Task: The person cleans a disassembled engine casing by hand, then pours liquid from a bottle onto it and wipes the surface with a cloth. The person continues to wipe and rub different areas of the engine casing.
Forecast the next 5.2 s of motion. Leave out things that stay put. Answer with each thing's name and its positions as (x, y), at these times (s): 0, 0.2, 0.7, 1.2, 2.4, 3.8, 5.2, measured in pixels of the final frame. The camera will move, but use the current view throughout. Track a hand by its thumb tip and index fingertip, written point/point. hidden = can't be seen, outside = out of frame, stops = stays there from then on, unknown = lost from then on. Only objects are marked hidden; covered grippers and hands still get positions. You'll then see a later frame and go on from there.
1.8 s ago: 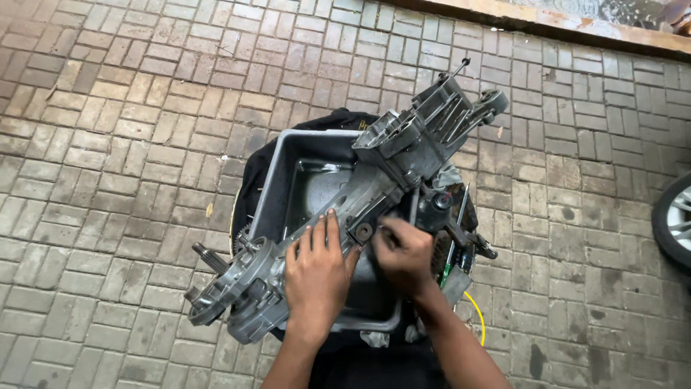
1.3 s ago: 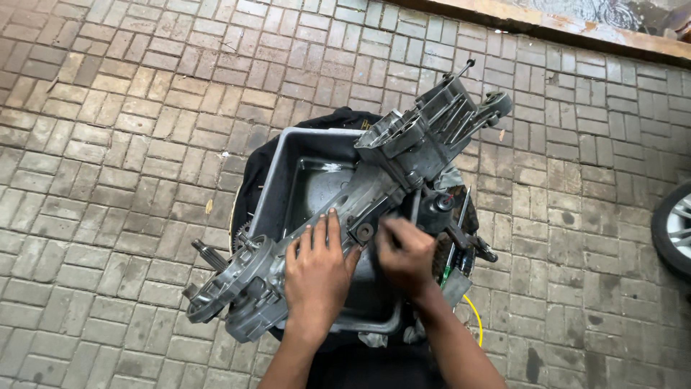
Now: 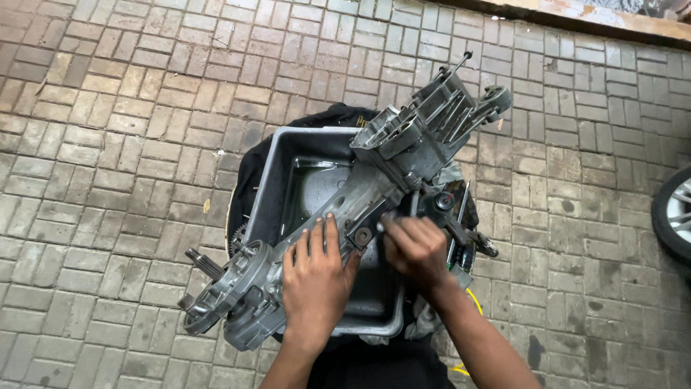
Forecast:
small dark grey scrubbing cloth: (387, 223) (382, 227) (379, 237) (381, 234) (407, 229) (409, 219) (405, 221)
right hand: (388, 228)/(383, 220) (381, 238)/(379, 231) (375, 245)/(375, 248) (380, 244)/(377, 240) (396, 223)/(397, 220) (393, 209)/(398, 219) (391, 213)/(412, 227)

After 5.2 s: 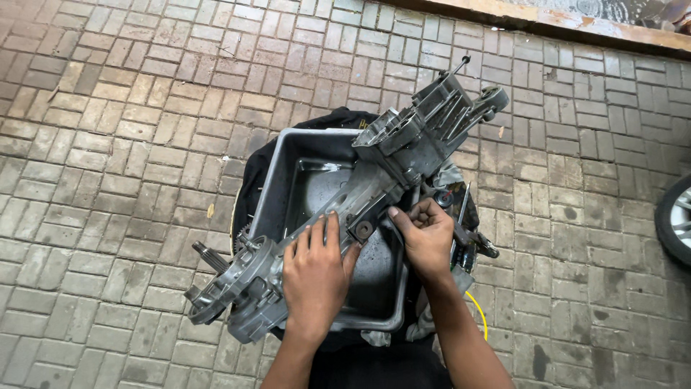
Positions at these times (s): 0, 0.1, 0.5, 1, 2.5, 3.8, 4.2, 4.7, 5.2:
small dark grey scrubbing cloth: (406, 216) (408, 214) (407, 203) (407, 203) (403, 210) (430, 209) (405, 203) (404, 198) (417, 209)
right hand: (393, 209)/(413, 222) (393, 212)/(404, 213) (391, 203)/(410, 211) (392, 202)/(413, 211) (394, 202)/(396, 203) (416, 194)/(424, 200) (400, 201)/(401, 193) (409, 209)/(400, 191) (407, 207)/(407, 201)

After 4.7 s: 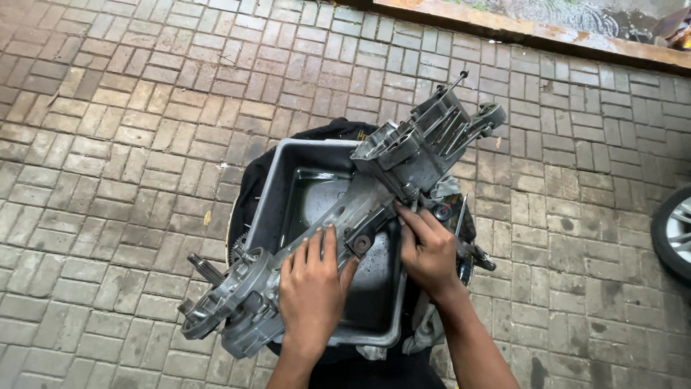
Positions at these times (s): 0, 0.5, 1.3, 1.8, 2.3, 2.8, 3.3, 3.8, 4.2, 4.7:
small dark grey scrubbing cloth: (402, 212) (414, 223) (405, 210) (407, 209) (411, 213) (399, 210) (406, 220) (391, 227) (387, 228) (435, 221)
right hand: (406, 223)/(397, 205) (405, 221)/(405, 215) (407, 217)/(401, 215) (409, 219)/(402, 212) (415, 221)/(406, 210) (415, 228)/(397, 206) (421, 232)/(403, 216) (406, 237)/(391, 222) (395, 235)/(385, 224) (429, 218)/(429, 210)

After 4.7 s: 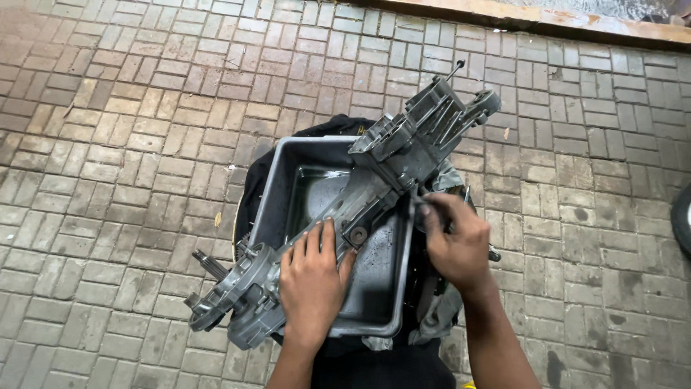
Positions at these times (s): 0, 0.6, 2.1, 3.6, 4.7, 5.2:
small dark grey scrubbing cloth: (430, 211) (415, 160) (395, 180) (423, 179) (403, 167) (407, 166)
right hand: (424, 208)/(423, 200) (430, 175)/(416, 151) (413, 190)/(392, 177) (436, 190)/(420, 175) (403, 171)/(400, 158) (411, 166)/(409, 152)

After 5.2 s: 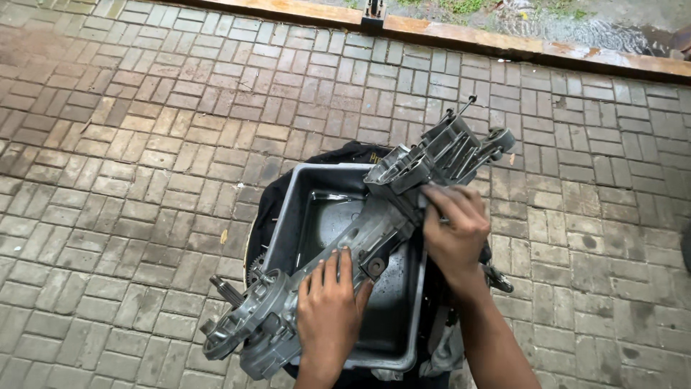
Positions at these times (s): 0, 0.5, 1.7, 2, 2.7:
small dark grey scrubbing cloth: (425, 199) (410, 204) (430, 192) (434, 185) (431, 192)
right hand: (429, 199)/(427, 186) (422, 203)/(408, 194) (426, 208)/(429, 184) (421, 202)/(433, 168) (415, 223)/(427, 182)

